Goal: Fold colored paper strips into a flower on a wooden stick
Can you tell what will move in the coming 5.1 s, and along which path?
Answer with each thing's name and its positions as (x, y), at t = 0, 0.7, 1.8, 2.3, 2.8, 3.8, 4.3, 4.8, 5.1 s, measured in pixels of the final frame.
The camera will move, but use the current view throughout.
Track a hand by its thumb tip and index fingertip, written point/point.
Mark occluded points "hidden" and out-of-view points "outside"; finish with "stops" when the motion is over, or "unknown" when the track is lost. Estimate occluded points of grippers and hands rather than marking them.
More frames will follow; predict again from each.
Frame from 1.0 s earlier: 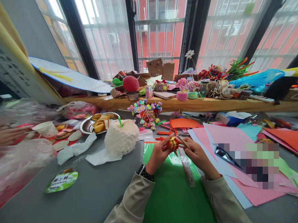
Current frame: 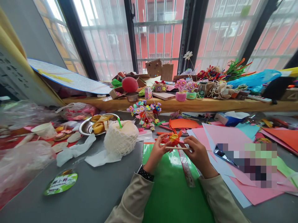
red and yellow paper flower: (173, 140) (169, 141) (172, 147) (171, 146) (171, 147) (174, 144) stops
thin wooden stick: (182, 149) (176, 144) (181, 154) (185, 153) (188, 149) (202, 156) (202, 155) (201, 153) (200, 156)
left hand: (171, 142)/(168, 135) (174, 146)/(169, 133) (174, 157)/(175, 142) (168, 154)/(171, 142) (160, 135)/(168, 144) (174, 151)/(174, 150) (173, 149)/(175, 148) (172, 148)/(173, 147) (171, 149)/(171, 150)
right hand: (182, 145)/(182, 145) (181, 146)/(178, 149) (176, 153)/(174, 155) (175, 152)/(175, 153) (177, 147)/(176, 147) (175, 150)/(173, 152) (176, 148)/(174, 150) (177, 148)/(175, 150) (174, 150)/(174, 153)

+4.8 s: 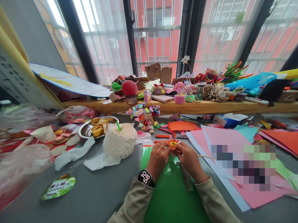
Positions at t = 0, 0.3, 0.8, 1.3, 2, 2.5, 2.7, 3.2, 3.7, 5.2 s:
red and yellow paper flower: (173, 146) (172, 147) (174, 150) (174, 150) (172, 145) (168, 151) (168, 150) (168, 148) stops
thin wooden stick: (199, 155) (199, 158) (203, 164) (209, 169) (186, 155) (178, 158) (178, 157) (178, 154) (179, 154) (178, 152)
left hand: (171, 150)/(172, 150) (170, 152)/(169, 153) (172, 156)/(171, 155) (173, 155)/(171, 157) (158, 138)/(159, 137) (165, 142)/(166, 135) (165, 143)/(168, 137) (165, 143)/(169, 139) (164, 143)/(170, 139) (163, 142)/(168, 138)
right hand: (176, 151)/(174, 153) (173, 153)/(173, 156) (173, 154)/(175, 158) (174, 155)/(177, 163) (173, 152)/(177, 156) (170, 159)/(174, 163) (170, 157)/(173, 161) (170, 157)/(173, 159) (170, 155)/(174, 159) (169, 154)/(175, 157)

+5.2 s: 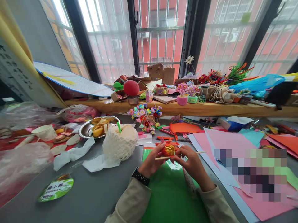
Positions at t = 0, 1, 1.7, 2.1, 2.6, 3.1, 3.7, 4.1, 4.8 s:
red and yellow paper flower: (169, 150) (169, 149) (167, 146) (170, 151) (171, 150) (173, 150) (170, 145) (175, 141) (170, 143)
thin wooden stick: (180, 155) (180, 155) (182, 147) (180, 151) (182, 145) (179, 145) (180, 151) (187, 150) (176, 156)
left hand: (165, 144)/(170, 140) (164, 143)/(171, 140) (161, 142)/(165, 137) (166, 146)/(171, 142) (166, 145)/(170, 143) (169, 150)/(172, 143) (167, 147)/(170, 147) (168, 146)/(169, 145) (171, 148)/(168, 144)
right hand: (171, 158)/(177, 161) (171, 157)/(176, 160) (176, 152)/(178, 153) (175, 155)/(176, 156) (175, 156)/(177, 147) (175, 156)/(174, 144) (179, 152)/(176, 146) (184, 148)/(182, 146) (177, 153)/(174, 145)

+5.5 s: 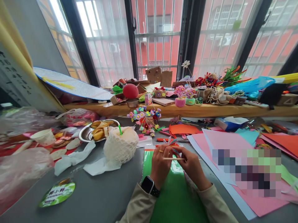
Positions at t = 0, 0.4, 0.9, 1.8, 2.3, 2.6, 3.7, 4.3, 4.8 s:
red and yellow paper flower: (172, 146) (173, 146) (173, 146) (173, 145) (172, 144) (173, 145) (178, 159) (177, 161) (177, 166)
thin wooden stick: (176, 159) (175, 158) (176, 160) (179, 162) (179, 162) (179, 161) (178, 151) (177, 152) (180, 150)
left hand: (171, 153)/(173, 151) (172, 153)/(174, 150) (172, 153)/(174, 150) (172, 152)/(174, 151) (172, 153)/(173, 151) (173, 153)/(175, 151) (174, 160)/(176, 155) (175, 156)/(174, 154) (177, 159)/(172, 156)
right hand: (176, 155)/(172, 150) (176, 154)/(172, 148) (177, 154)/(173, 147) (176, 154)/(173, 148) (177, 155)/(173, 148) (176, 154)/(173, 148) (176, 154)/(179, 154) (175, 155)/(174, 153) (177, 155)/(177, 155)

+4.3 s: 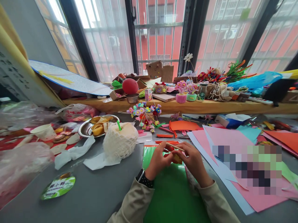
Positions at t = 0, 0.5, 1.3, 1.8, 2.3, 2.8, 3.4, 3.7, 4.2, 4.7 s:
red and yellow paper flower: (176, 157) (176, 162) (177, 166) (176, 166) (178, 155) (176, 157) (179, 164) stops
thin wooden stick: (177, 148) (180, 146) (180, 149) (178, 153) (185, 148) (183, 147) (186, 151) (186, 151) (185, 154) (185, 154)
left hand: (175, 152)/(174, 150) (176, 155)/(172, 152) (177, 153)/(176, 154) (175, 147)/(172, 152) (173, 147)/(170, 146) (174, 150)/(171, 149) (177, 156)/(174, 154) (177, 158)/(174, 154) stops
right hand: (175, 151)/(174, 148) (177, 151)/(177, 151) (177, 150)/(179, 153) (173, 154)/(176, 154) (180, 148)/(181, 146) (180, 149)/(179, 143) (177, 152)/(179, 153) stops

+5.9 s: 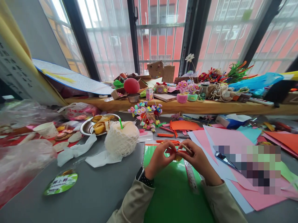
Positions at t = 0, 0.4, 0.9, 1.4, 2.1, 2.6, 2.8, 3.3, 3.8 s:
red and yellow paper flower: (178, 156) (178, 153) (179, 155) (180, 160) (180, 170) (175, 167) (175, 168) (177, 167) (177, 168)
thin wooden stick: (187, 149) (188, 152) (188, 152) (190, 154) (189, 156) (179, 149) (178, 150) (177, 149) (177, 152)
left hand: (177, 153)/(176, 152) (176, 153)/(178, 152) (177, 154)/(178, 154) (177, 156)/(177, 155) (178, 160)/(176, 157) (175, 156)/(175, 154) (174, 158)/(174, 154) (176, 159)/(173, 155) (177, 160)/(174, 155)
right hand: (178, 153)/(180, 150) (178, 152)/(181, 151) (179, 153)/(181, 152) (178, 154)/(181, 153) (178, 155)/(181, 157) (174, 153)/(175, 154) (173, 153)/(176, 153) (175, 155)/(175, 154) (174, 155)/(177, 154)

